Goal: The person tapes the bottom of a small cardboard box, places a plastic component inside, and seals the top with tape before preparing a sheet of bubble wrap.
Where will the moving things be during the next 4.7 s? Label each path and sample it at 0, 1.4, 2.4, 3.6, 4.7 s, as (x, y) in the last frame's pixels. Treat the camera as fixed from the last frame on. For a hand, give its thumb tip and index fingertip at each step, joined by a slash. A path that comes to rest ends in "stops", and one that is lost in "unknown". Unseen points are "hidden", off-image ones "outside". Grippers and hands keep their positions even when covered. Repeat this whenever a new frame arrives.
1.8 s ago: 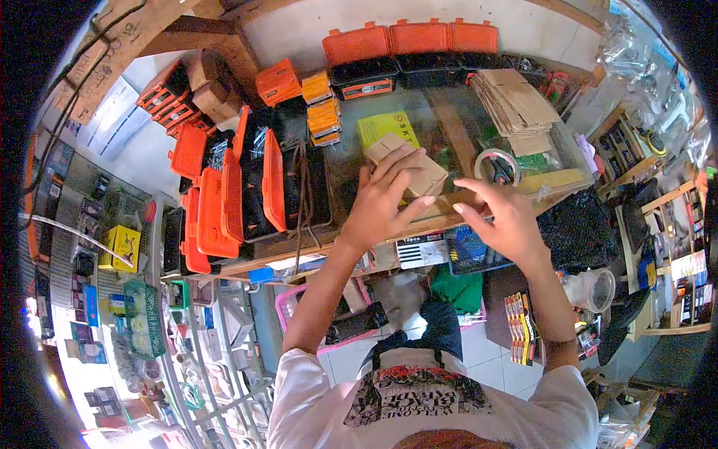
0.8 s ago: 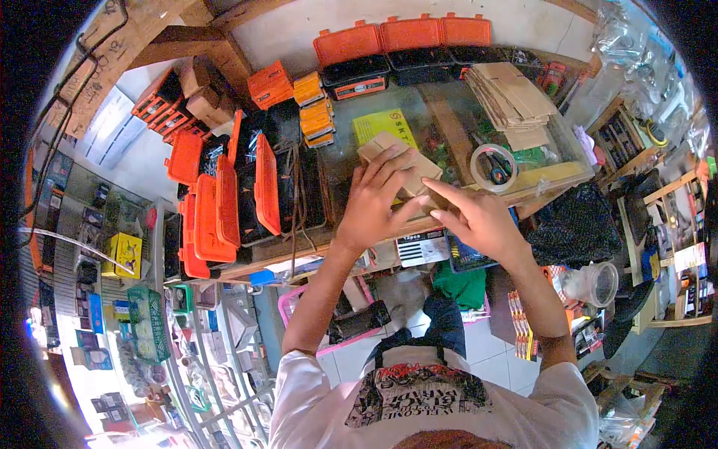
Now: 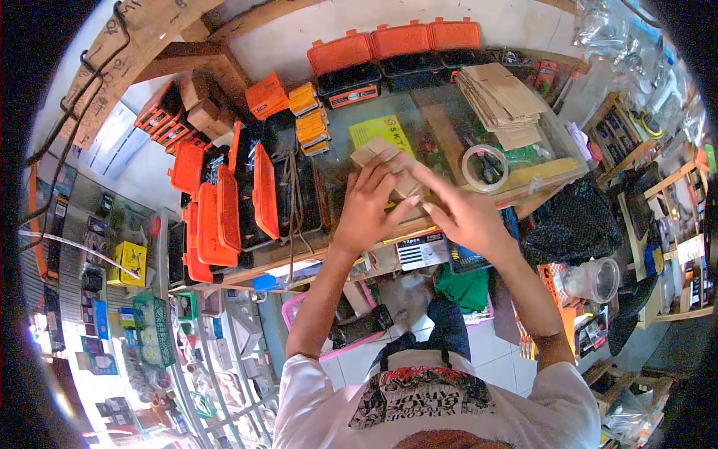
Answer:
small cardboard box: (387, 164) (401, 178) (404, 182) (388, 174) (390, 196)
roll of clear tape: (485, 167) (485, 167) (485, 167) (485, 167) (468, 249)
left hand: (415, 202)/(404, 175) (388, 212)/(373, 194) (384, 216)/(375, 203) (389, 173)/(359, 150) (434, 293)/(440, 234)
right hand: (433, 211)/(419, 169) (421, 177)/(432, 149) (424, 199)/(443, 158) (461, 224)/(464, 199) (477, 306)/(483, 296)

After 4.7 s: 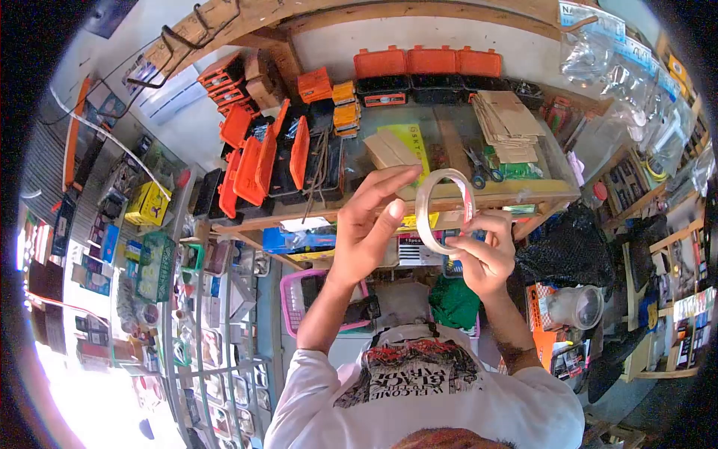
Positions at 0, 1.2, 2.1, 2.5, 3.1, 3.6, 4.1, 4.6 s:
roll of clear tape: (444, 211) (408, 261) (389, 258) (379, 229) (349, 211) (358, 224) (357, 229) (370, 233)
dark-handled scissors: (479, 167) (479, 167) (481, 162) (481, 163) (486, 162) (443, 176) (439, 172) (467, 139)
left hand: (404, 205)/(414, 171) (391, 242)/(378, 232) (397, 286)/(381, 196) (382, 263)/(370, 168) (346, 250)/(335, 151) (357, 264)/(348, 163) (354, 271)/(350, 165) (369, 279)/(354, 137)
right hand: (445, 253)/(447, 239) (410, 287)/(422, 284) (485, 179)/(492, 169) (487, 176)/(491, 158) (491, 182)/(474, 141) (480, 211)/(448, 170) (477, 199)/(444, 169) (495, 165)/(482, 138)

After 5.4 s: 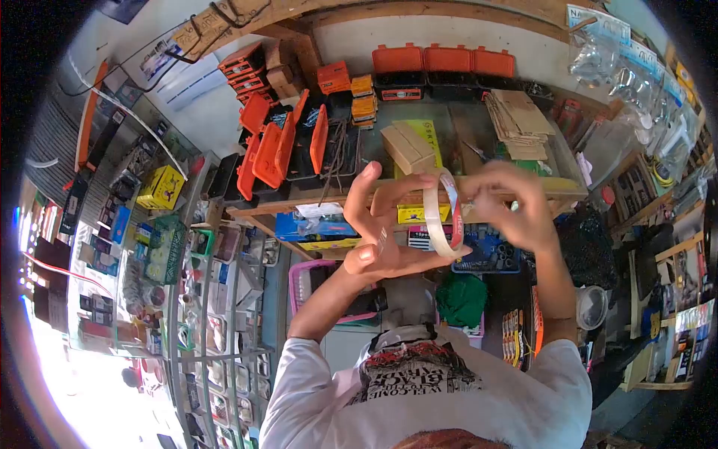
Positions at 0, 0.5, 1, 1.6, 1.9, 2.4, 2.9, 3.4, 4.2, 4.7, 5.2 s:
roll of clear tape: (443, 213) (466, 197) (441, 215) (435, 227) (438, 236) (446, 243) (447, 250) (435, 235) (415, 232) (411, 222) (429, 219)
short strip of clear tape: (381, 239) (400, 264) (383, 258) (407, 311) (412, 317) (420, 319) (414, 313) (413, 281) (404, 253) hidden hidden
left hand: (462, 243)/(379, 251) (462, 248)/(388, 265) (459, 265)/(378, 252) (402, 325)/(390, 227) (411, 340)/(393, 236) (413, 343)/(399, 240) (405, 341)/(395, 229) (453, 275)/(406, 256) (442, 262)/(400, 262) (438, 253)/(384, 189) (456, 250)/(382, 221)
right hand: (469, 200)/(467, 184) (458, 251)/(457, 228) (441, 272)/(452, 243) (442, 258)/(460, 250) (445, 269)/(458, 266) (446, 273)/(473, 269) (449, 294)/(467, 267) (454, 255)/(460, 239) (450, 233)/(447, 223) (453, 203)/(459, 191) (468, 289)/(473, 280)

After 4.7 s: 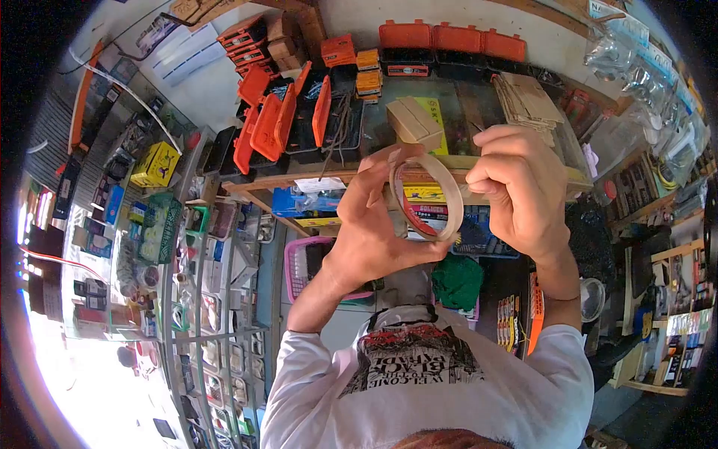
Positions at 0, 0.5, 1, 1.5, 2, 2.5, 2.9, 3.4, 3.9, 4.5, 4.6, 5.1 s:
roll of clear tape: (425, 199) (445, 198) (469, 195) (492, 176) (496, 176) (489, 165) (479, 148) (471, 144) stops
left hand: (449, 234)/(399, 160) (468, 232)/(398, 195) (482, 234)/(427, 204) (469, 215)/(441, 198) (464, 189)/(434, 188) (454, 172)/(433, 181) (454, 172)/(436, 168) (454, 186)/(438, 172) (436, 196)/(437, 178) (426, 185)/(426, 166) (421, 179)/(422, 163) (421, 174)/(431, 158)
right hand: (470, 181)/(480, 167) (481, 274)/(491, 265) (464, 245)/(475, 221) (483, 222)/(487, 202) (484, 221)/(488, 201) (475, 191)/(480, 176) (475, 169)/(476, 159) (474, 165)/(471, 153) (475, 168)/(473, 149) (456, 183)/(462, 167) (457, 178)/(463, 161) (444, 171)/(454, 152)

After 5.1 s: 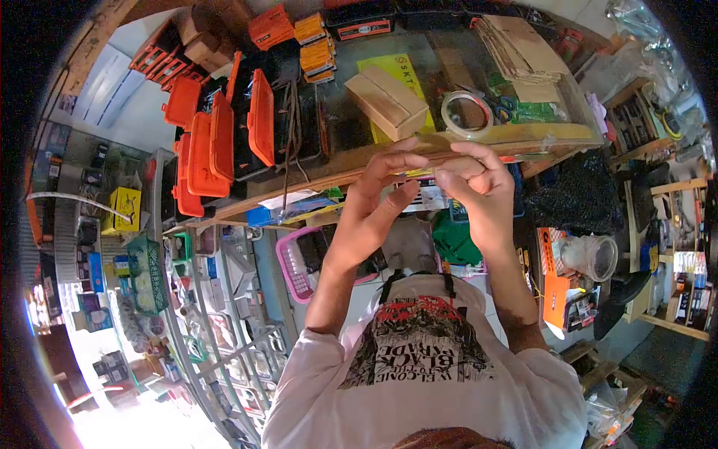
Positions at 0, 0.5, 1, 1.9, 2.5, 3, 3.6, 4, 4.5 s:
short strip of clear tape: (420, 172) (426, 132) (418, 118) (416, 117) hidden hidden hidden hidden hidden
left hand: (413, 189)/(422, 162) (412, 146)/(393, 97) (404, 134)/(400, 100) (405, 134)/(408, 111) (405, 133)/(405, 113) (412, 126)/(404, 118) (408, 127)/(398, 118) (415, 126)/(404, 111) (406, 121)/(399, 116)
right hand: (442, 176)/(452, 143) (439, 142)/(450, 133) (442, 128)/(441, 116) (437, 129)/(438, 120) (419, 121)/(434, 124) (421, 154)/(437, 155) (462, 237)/(471, 234) (467, 242)/(473, 237) (461, 240)/(466, 237)

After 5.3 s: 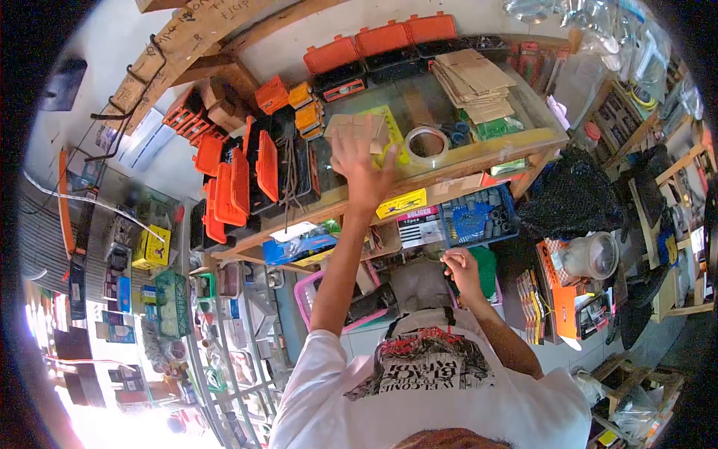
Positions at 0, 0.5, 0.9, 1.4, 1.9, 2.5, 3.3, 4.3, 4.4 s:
black bubble wrap sheet: (567, 195) (567, 195) (567, 195) (576, 197) (569, 194) (581, 180) (491, 279) (350, 128) (347, 129)
left hand: (388, 148)/(375, 124) (363, 150)/(342, 125) (369, 167)/(350, 141) (400, 271)/(395, 258) (438, 275)/(437, 261) (478, 273)/(480, 254) (477, 296)/(491, 271) (349, 212)/(345, 205) (344, 207)/(340, 201)
right hand: (445, 258)/(447, 254) (469, 228)/(470, 226) (483, 221)/(483, 220) (563, 206)/(576, 193) (584, 197)/(594, 192) (607, 167)/(609, 163) (514, 261)/(492, 264) (328, 51)/(333, 30) (325, 48)/(332, 27)

